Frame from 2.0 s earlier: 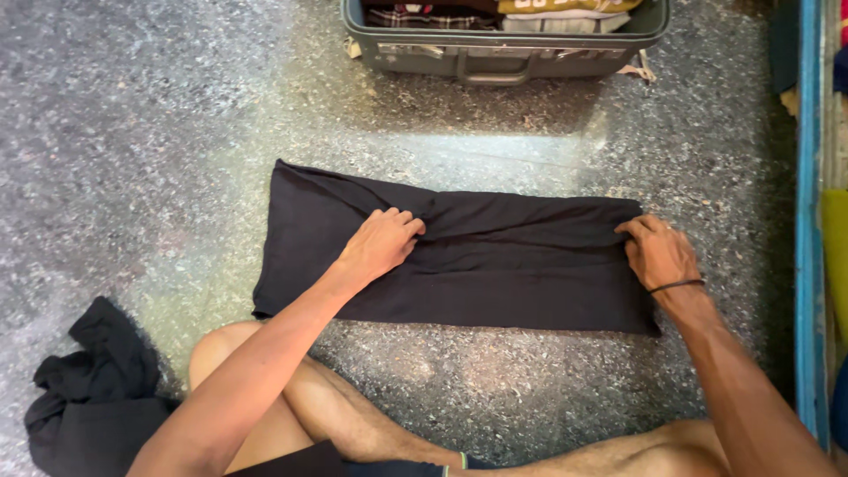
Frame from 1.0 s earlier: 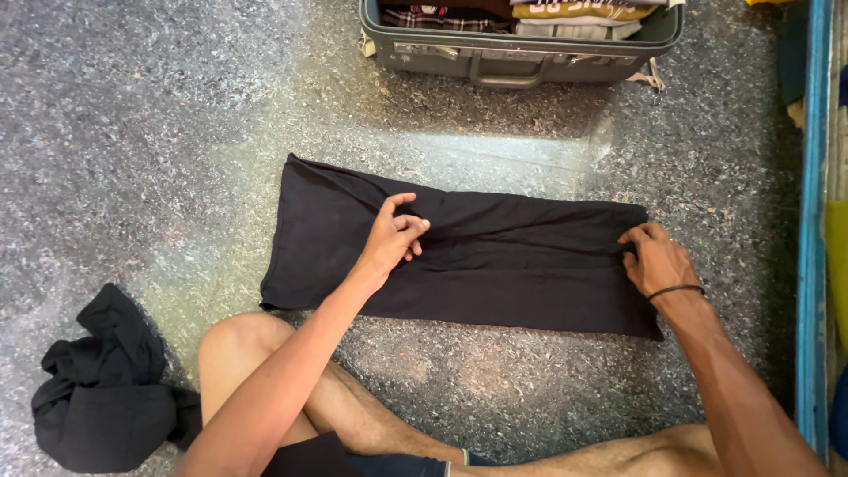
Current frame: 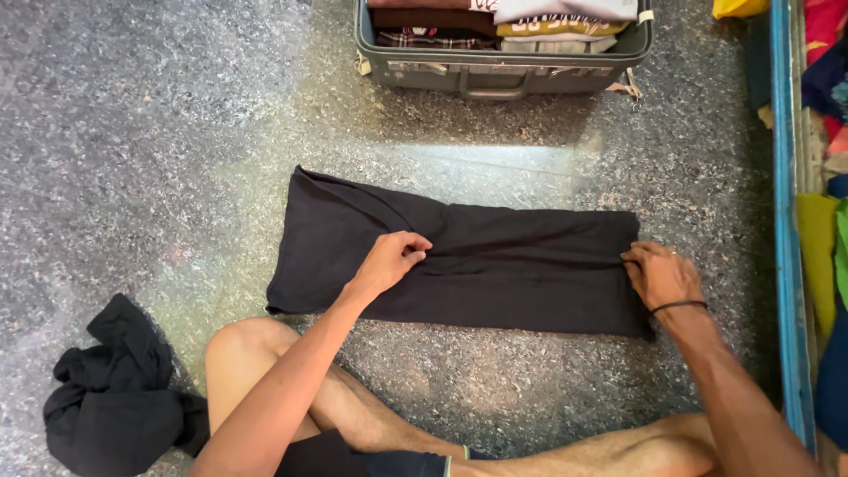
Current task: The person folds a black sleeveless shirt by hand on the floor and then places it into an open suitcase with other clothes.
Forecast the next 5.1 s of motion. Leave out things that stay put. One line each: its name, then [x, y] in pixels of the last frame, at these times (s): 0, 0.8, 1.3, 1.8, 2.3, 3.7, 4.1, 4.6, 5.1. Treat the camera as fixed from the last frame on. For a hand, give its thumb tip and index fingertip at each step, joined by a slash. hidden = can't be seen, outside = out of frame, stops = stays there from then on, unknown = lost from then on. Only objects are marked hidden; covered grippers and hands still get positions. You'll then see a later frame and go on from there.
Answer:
black sleeveless shirt with buttons: [461, 262] [449, 259] [451, 257] [451, 257] [451, 257] [427, 260] [440, 261] [454, 256] [461, 255]
left hand: [422, 250]/[426, 241] [436, 231]/[424, 199] [450, 225]/[436, 194] [474, 233]/[465, 203] [458, 241]/[461, 223] [262, 299]/[266, 290] [275, 276]/[277, 269] stops
right hand: [629, 266]/[626, 257] [633, 275]/[629, 269] [623, 247]/[613, 237] [511, 250]/[524, 213] [610, 281]/[645, 260] [330, 326]/[321, 293] [385, 288]/[389, 265] [406, 287]/[405, 258] [405, 287]/[407, 268]

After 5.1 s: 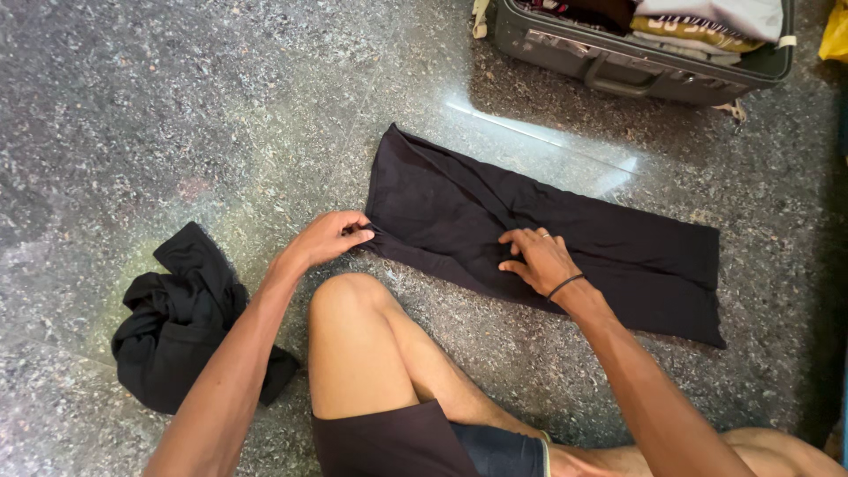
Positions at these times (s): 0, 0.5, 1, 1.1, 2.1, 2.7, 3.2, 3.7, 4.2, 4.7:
black sleeveless shirt with buttons: [543, 244] [544, 243] [541, 252] [541, 252] [541, 252] [541, 252] [555, 274] stops
left hand: [370, 236]/[366, 231] [369, 238]/[367, 232] [433, 229]/[431, 208] [517, 269]/[519, 255] [586, 333]/[602, 295] [460, 176]/[455, 163] [425, 138]/[420, 136] [417, 141]/[421, 137] [388, 193]/[393, 191] [397, 188]/[403, 180]
right hand: [504, 266]/[507, 247] [516, 241]/[524, 226] [636, 288]/[649, 272] [671, 306]/[686, 290] [692, 328]/[714, 316] [650, 318]/[653, 295] [634, 302]/[629, 286] [657, 283]/[656, 276] [642, 310]/[640, 304] [640, 313]/[639, 302]

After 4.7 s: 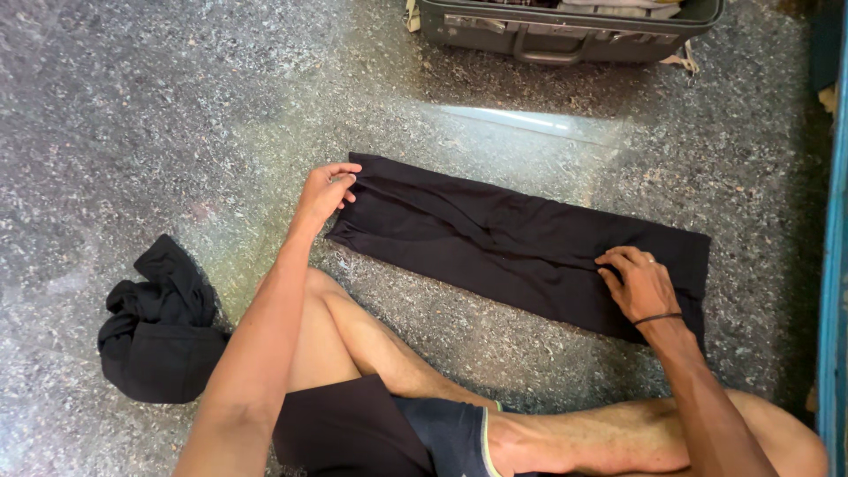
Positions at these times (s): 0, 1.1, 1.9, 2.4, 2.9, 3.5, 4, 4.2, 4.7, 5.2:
black sleeveless shirt with buttons: [519, 249] [516, 248] [516, 242] [519, 237] [519, 237] [523, 235] [513, 233] [483, 227] [452, 219] [455, 219]
left hand: [352, 177]/[359, 170] [365, 163]/[366, 142] [390, 170]/[375, 141] [539, 234]/[544, 201] [541, 242]/[544, 213] [598, 297]/[613, 273] [553, 269]/[557, 245] [515, 221]/[530, 218] [508, 227]/[503, 199] [494, 222]/[480, 193]
right hand: [603, 273]/[602, 262] [602, 269]/[601, 257] [603, 265]/[602, 254] [550, 221]/[559, 196] [696, 261]/[728, 255] [672, 265]/[706, 278] [655, 244]/[688, 238] [573, 223]/[604, 205] [587, 260]/[589, 249] [578, 271]/[583, 264]

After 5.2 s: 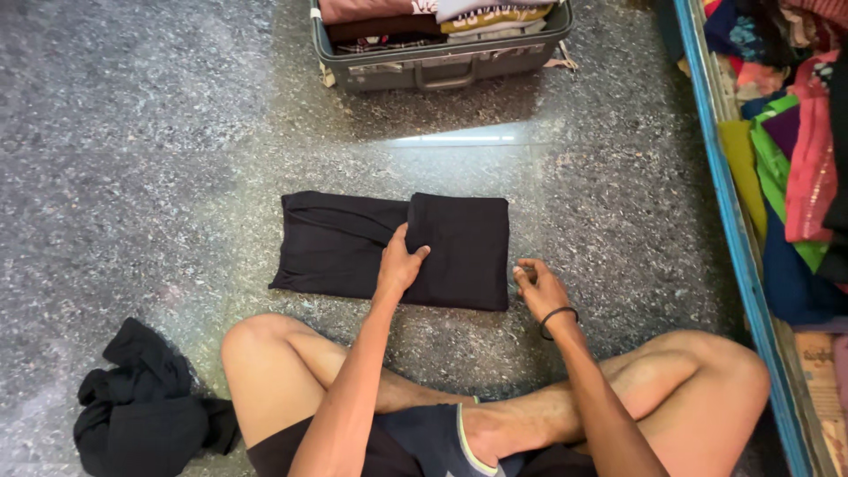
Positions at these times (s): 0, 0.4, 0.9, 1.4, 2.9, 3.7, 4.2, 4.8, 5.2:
black sleeveless shirt with buttons: [395, 250] [392, 253] [388, 254] [408, 254] [411, 247] [418, 248] [432, 264] [461, 285] [465, 281]
left hand: [429, 245]/[411, 222] [420, 255]/[407, 248] [409, 245]/[393, 226] [438, 261]/[428, 238] [393, 284]/[401, 294] [382, 261]/[390, 259] [357, 232]/[412, 228] [406, 272]/[399, 266] [423, 260]/[406, 257]
right hand: [516, 271]/[521, 264] [510, 269]/[516, 263] [491, 251]/[505, 248] [505, 247]/[508, 240] [424, 219]/[440, 199] [450, 252]/[450, 239] [456, 345]/[403, 304] [517, 279]/[527, 267] [508, 253]/[513, 247]

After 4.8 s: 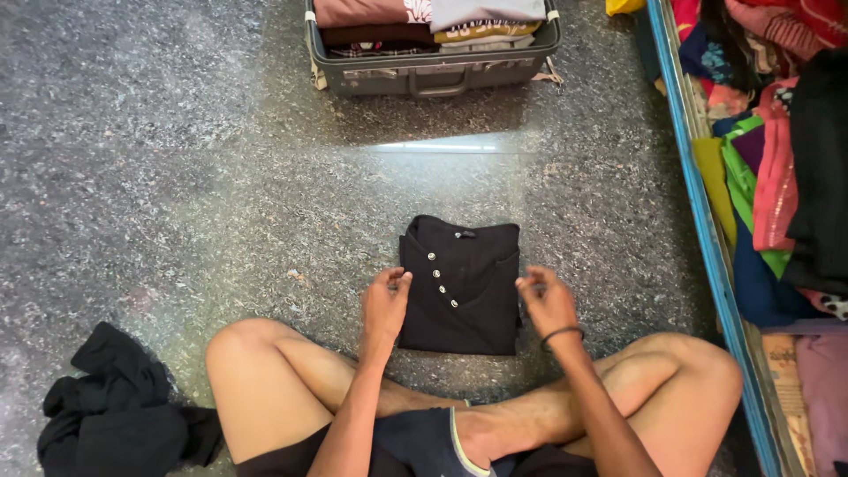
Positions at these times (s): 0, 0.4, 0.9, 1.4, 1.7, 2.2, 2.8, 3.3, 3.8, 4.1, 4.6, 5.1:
black sleeveless shirt with buttons: [460, 288] [463, 284] [463, 281] [462, 280] [469, 302] [465, 283] [462, 269] [459, 262] [457, 265] [459, 268] [461, 277] [459, 282]
left hand: [406, 274]/[398, 268] [423, 262]/[405, 259] [407, 264]/[404, 266] [423, 273]/[395, 262] [442, 295]/[437, 284] [421, 282]/[423, 272] [424, 256]/[423, 249] [393, 277]/[418, 260] [394, 300]/[425, 275] [395, 298]/[415, 277] [411, 283]/[402, 298] [408, 280]/[394, 300]
right hand: [515, 281]/[523, 270] [504, 256]/[508, 251] [506, 258]/[511, 249] [501, 274]/[521, 262] [495, 281]/[496, 284] [505, 264]/[497, 262] [496, 241]/[495, 238] [529, 272]/[504, 262] [525, 289]/[491, 267] [520, 290]/[496, 270] [509, 268]/[524, 289] [507, 270]/[519, 287]

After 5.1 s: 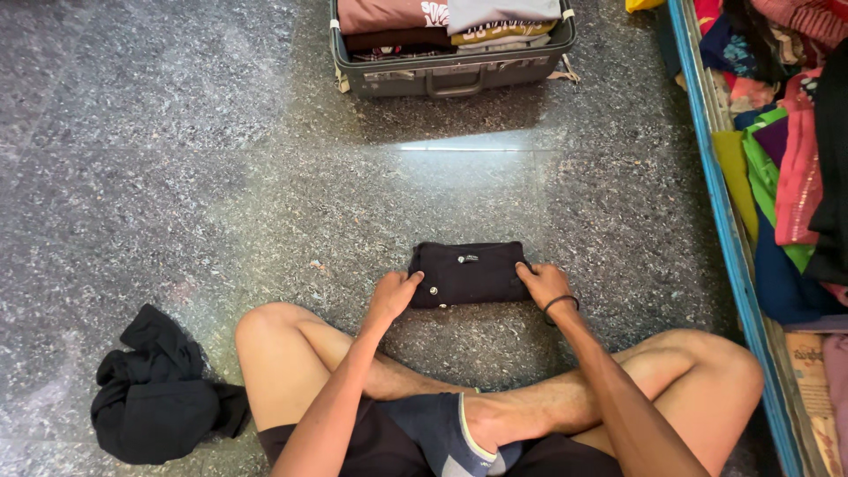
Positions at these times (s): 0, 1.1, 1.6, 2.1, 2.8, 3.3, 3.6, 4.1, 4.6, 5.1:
black sleeveless shirt with buttons: [469, 274] [475, 261] [475, 261] [475, 261] [475, 261] [475, 261] [475, 261] [464, 267] [464, 266] [482, 260]
left hand: [420, 272]/[407, 291] [481, 266]/[476, 241] [475, 263]/[474, 240] [476, 258]/[478, 234] [478, 259]/[475, 235] [472, 251]/[471, 229] [430, 254]/[429, 231] [466, 304]/[454, 269] [436, 261]/[439, 262] [323, 265]/[303, 253]
right hand: [518, 264]/[531, 282] [480, 260]/[479, 240] [483, 267]/[482, 239] [486, 265]/[487, 236] [490, 257]/[491, 232] [487, 249]/[488, 226] [537, 258]/[554, 241] [507, 276]/[515, 277] [506, 276]/[511, 281] [526, 253]/[536, 253]

